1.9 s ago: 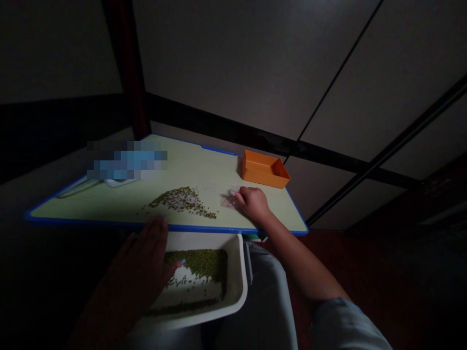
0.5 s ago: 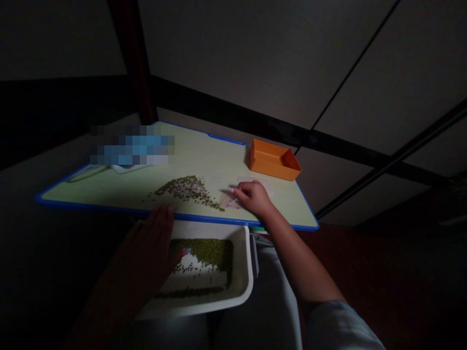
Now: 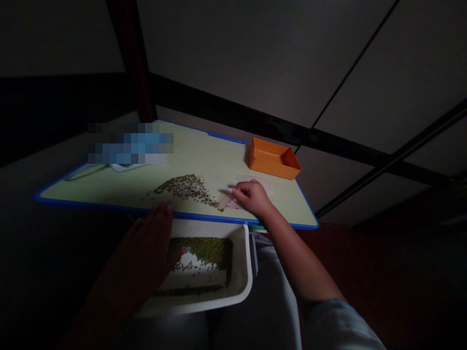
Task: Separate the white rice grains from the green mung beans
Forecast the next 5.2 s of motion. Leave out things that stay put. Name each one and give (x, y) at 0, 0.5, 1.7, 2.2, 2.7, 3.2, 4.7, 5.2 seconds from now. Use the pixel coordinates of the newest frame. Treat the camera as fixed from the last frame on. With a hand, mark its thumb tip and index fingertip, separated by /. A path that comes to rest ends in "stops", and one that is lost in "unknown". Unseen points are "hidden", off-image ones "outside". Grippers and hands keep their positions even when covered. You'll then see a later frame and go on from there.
right hand: (229, 190)/(241, 200) (226, 191)/(238, 202) (223, 196)/(233, 207) (222, 196)/(232, 207) (222, 197)/(232, 206) (223, 197)/(232, 206) (237, 186)/(241, 200) (232, 188)/(238, 201)

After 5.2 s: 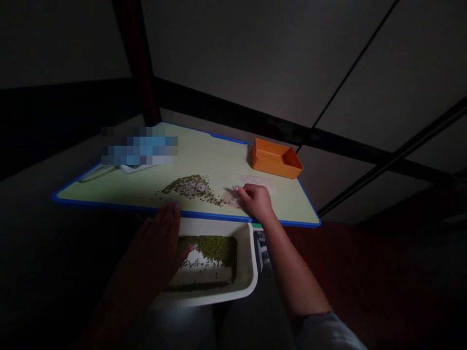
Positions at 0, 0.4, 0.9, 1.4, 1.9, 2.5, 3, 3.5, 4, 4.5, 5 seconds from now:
right hand: (236, 187)/(242, 200) (238, 186)/(244, 199) (238, 188)/(244, 201) (238, 185)/(243, 198) (236, 186)/(242, 199) (234, 187)/(240, 198) (232, 184)/(238, 194) (233, 178)/(239, 187) (248, 173)/(254, 183) (256, 170)/(260, 179) (251, 173)/(257, 181)

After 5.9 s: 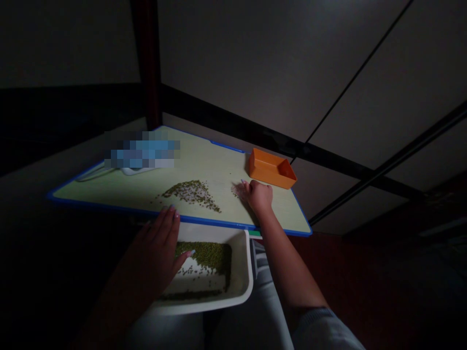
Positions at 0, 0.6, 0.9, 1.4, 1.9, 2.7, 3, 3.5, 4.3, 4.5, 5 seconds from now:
right hand: (245, 182)/(250, 190) (248, 181)/(253, 190) (250, 183)/(253, 193) (252, 184)/(253, 195) (250, 185)/(253, 195) (251, 184)/(255, 192) (246, 177)/(251, 185) (235, 155)/(240, 162) (219, 162)/(223, 163) (217, 169)/(220, 167) (218, 179)/(223, 178)

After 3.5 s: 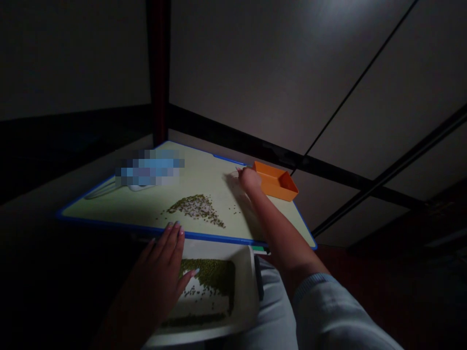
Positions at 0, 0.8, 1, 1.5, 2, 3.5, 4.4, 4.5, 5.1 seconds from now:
right hand: (238, 169)/(243, 175) (222, 176)/(226, 176) (221, 183)/(224, 180) (222, 192)/(226, 191) (231, 200)/(235, 199) (238, 214)/(241, 220) (238, 219)/(245, 225) (238, 220)/(245, 226) (242, 213)/(247, 221)

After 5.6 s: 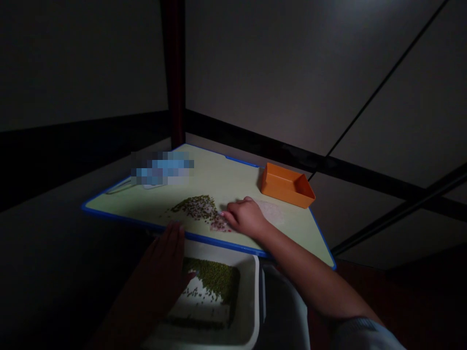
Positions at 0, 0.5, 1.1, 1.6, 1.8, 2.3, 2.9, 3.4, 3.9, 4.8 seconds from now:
left hand: (196, 270)/(184, 233) (194, 271)/(184, 234) (194, 274)/(187, 233) (192, 273)/(185, 233) (192, 272)/(184, 233) (192, 275)/(186, 234) (187, 277)/(185, 237) stops
right hand: (222, 214)/(230, 216) (234, 202)/(238, 207) (227, 208)/(233, 214) (228, 204)/(233, 211) (231, 204)/(236, 212) (225, 215)/(232, 219) (241, 204)/(248, 211) stops

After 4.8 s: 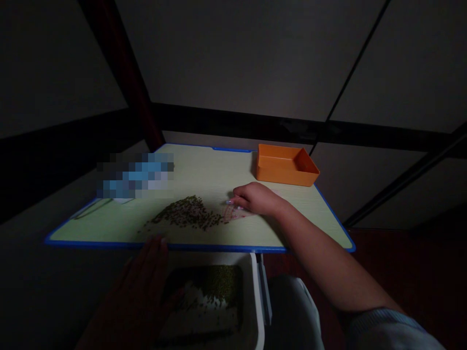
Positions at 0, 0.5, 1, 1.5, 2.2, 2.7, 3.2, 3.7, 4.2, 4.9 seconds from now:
right hand: (229, 202)/(239, 206) (227, 203)/(237, 205) (228, 202)/(237, 206) (229, 203)/(241, 207) (230, 203)/(244, 209) (227, 206)/(241, 210) (226, 209)/(241, 212) (224, 216)/(237, 218) (219, 220)/(233, 224) (226, 209)/(242, 220)

